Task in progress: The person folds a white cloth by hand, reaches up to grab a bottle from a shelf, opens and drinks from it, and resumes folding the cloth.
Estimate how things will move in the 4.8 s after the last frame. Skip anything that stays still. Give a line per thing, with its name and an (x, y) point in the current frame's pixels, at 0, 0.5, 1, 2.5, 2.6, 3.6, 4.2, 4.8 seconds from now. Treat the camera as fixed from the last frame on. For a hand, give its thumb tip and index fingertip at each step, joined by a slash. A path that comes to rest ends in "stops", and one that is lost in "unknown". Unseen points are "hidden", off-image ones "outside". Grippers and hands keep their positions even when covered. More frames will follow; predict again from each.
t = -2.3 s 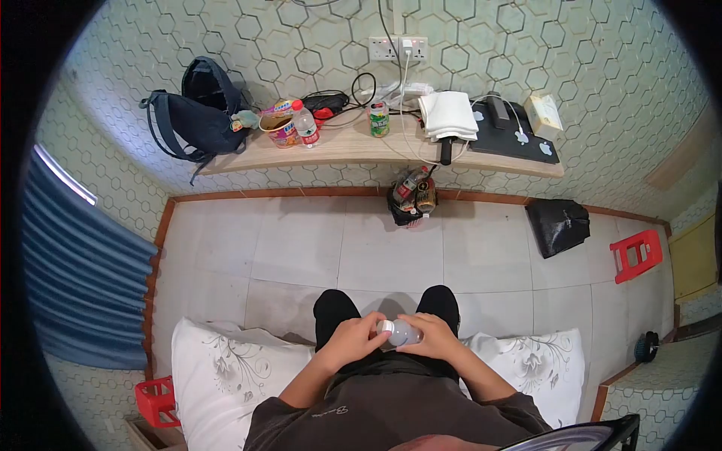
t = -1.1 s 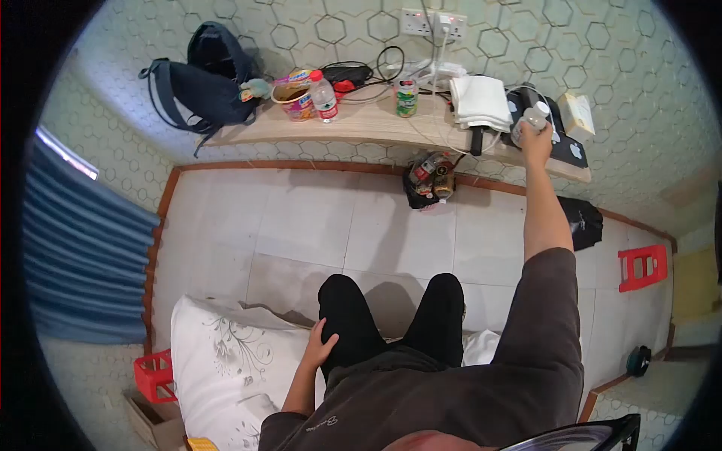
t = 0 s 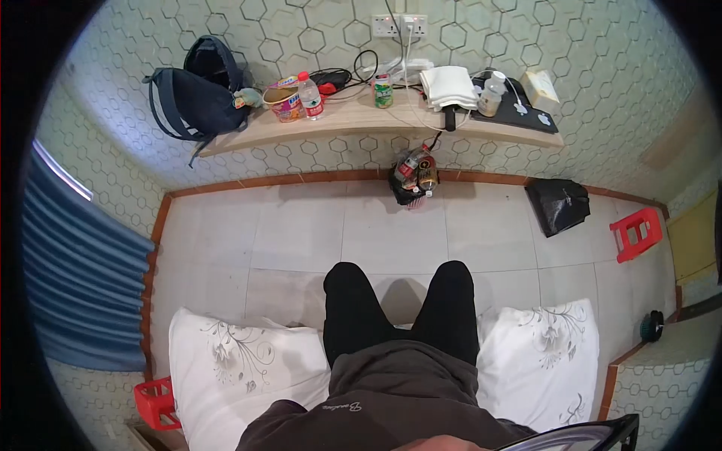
white cloth: (273, 425) (283, 434) (244, 370) (404, 267) (404, 268) (408, 270) (395, 265) (411, 281)
left hand: (270, 413)/(268, 420) (277, 428)/(272, 435) (245, 373)/(232, 368) (396, 281)/(397, 266) (395, 283)/(397, 268) (366, 265)/(367, 260) (396, 276)/(396, 274) (402, 279)/(400, 284)
right hand: (512, 382)/(519, 377) (562, 432)/(573, 440) (520, 386)/(527, 380) (419, 273)/(423, 265) (411, 279)/(409, 275) (447, 261)/(433, 257) (418, 273)/(411, 270) (413, 281)/(409, 284)

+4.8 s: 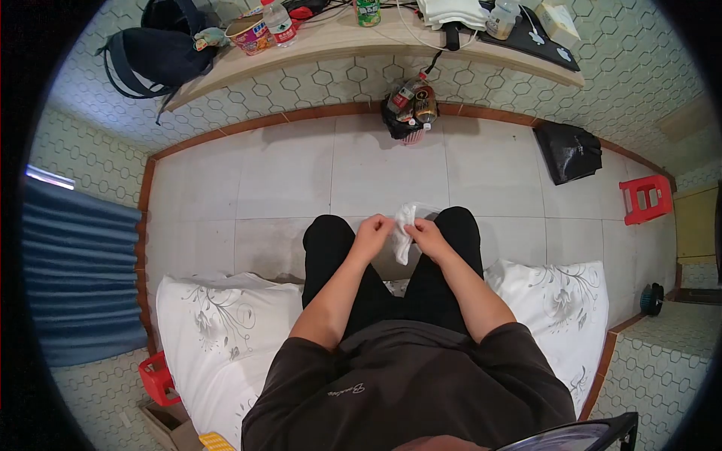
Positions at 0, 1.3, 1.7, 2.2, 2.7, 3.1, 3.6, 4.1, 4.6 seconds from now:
white cloth: (404, 231) (400, 210) (400, 224) (395, 208) (397, 208) (390, 211) (390, 208) (392, 202) (388, 202)
left hand: (394, 227)/(392, 233) (353, 212)/(355, 211) (348, 211)/(347, 205) (345, 205)/(342, 204) (340, 202)/(339, 205) (329, 201)/(328, 205) (332, 200)/(333, 193) (334, 205)/(334, 188) (328, 204)/(326, 183)
right hand: (408, 229)/(403, 232) (435, 211)/(430, 207) (435, 212)/(435, 203) (448, 198)/(454, 192) (455, 198)/(458, 200) (452, 196)/(454, 196) (444, 198)/(442, 190) (452, 200)/(450, 183) (451, 196)/(450, 174)

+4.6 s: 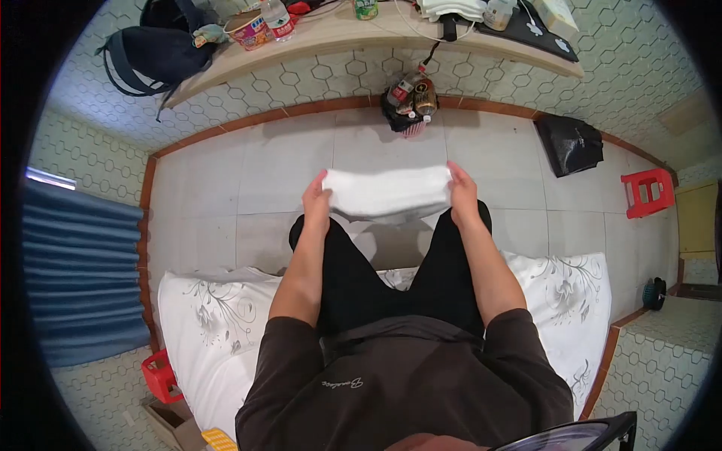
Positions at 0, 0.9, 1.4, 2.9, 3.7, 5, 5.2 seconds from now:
white cloth: (388, 192) (375, 183) (369, 199) (360, 167) (509, 183) (536, 107) (316, 194)
left hand: (328, 195)/(325, 175) (320, 184)/(316, 158) (301, 187)/(295, 160) (330, 167)/(310, 151) (493, 191)/(497, 171) (354, 163)/(362, 151) (206, 161)/(214, 141)
right hand: (451, 185)/(450, 164) (438, 175)/(438, 148) (436, 183)/(427, 160) (438, 161)/(408, 148) (574, 148)/(571, 133) (516, 171)/(517, 142) (436, 197)/(407, 174)

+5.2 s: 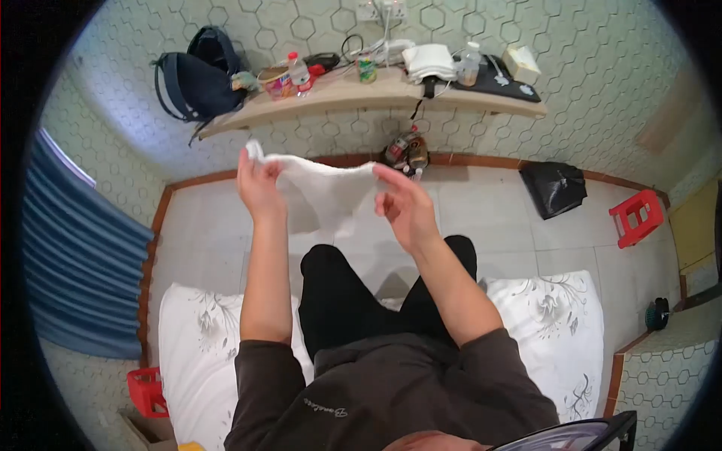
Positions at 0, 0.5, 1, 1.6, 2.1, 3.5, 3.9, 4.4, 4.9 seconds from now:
white cloth: (325, 186) (517, 129) (369, 189) (413, 216) (400, 217) (381, 206) (386, 248) (386, 244) (388, 251)
left hand: (251, 160)/(258, 151) (401, 176)/(410, 171) (334, 173)/(340, 166) (348, 210)/(354, 206) (329, 195)/(333, 190) (338, 199)/(343, 194) (363, 229)/(369, 229) (373, 239)/(376, 243) (375, 244)/(372, 246)
right hand: (400, 182)/(382, 170) (521, 161)/(532, 136) (427, 195)/(418, 189) (445, 199)/(440, 197) (460, 177)/(458, 175) (426, 182)/(423, 181) (407, 233)/(402, 234) (403, 233)/(399, 234) (400, 238)/(401, 239)

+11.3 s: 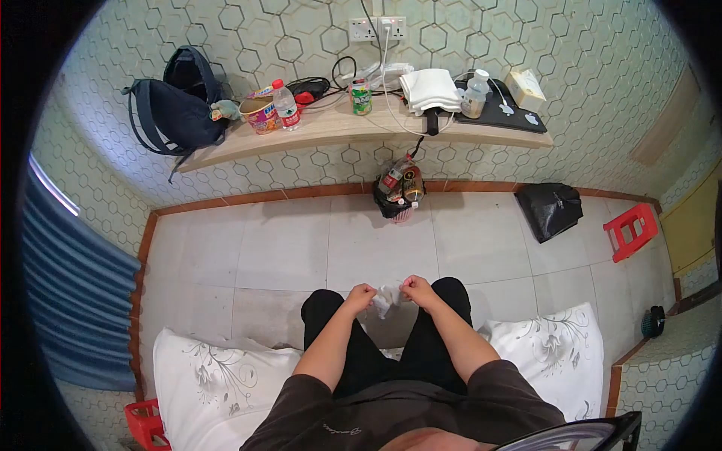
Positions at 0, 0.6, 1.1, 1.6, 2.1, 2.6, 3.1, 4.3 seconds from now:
white cloth: (387, 300) (386, 300) (390, 301) (388, 292) (389, 290) (390, 285) stops
left hand: (374, 292)/(375, 295) (374, 292)/(375, 295) (376, 292)/(376, 295) (366, 287)/(368, 281) (359, 283)/(360, 273) (360, 282)/(357, 270) (361, 282)/(361, 276) (346, 276)/(345, 273)
right hand: (401, 288)/(404, 288) (400, 288)/(403, 288) (402, 290)/(405, 290) (409, 285)/(408, 277) (418, 278)/(414, 272) (418, 273)/(420, 258) (417, 273)/(416, 266) (431, 268)/(433, 262)

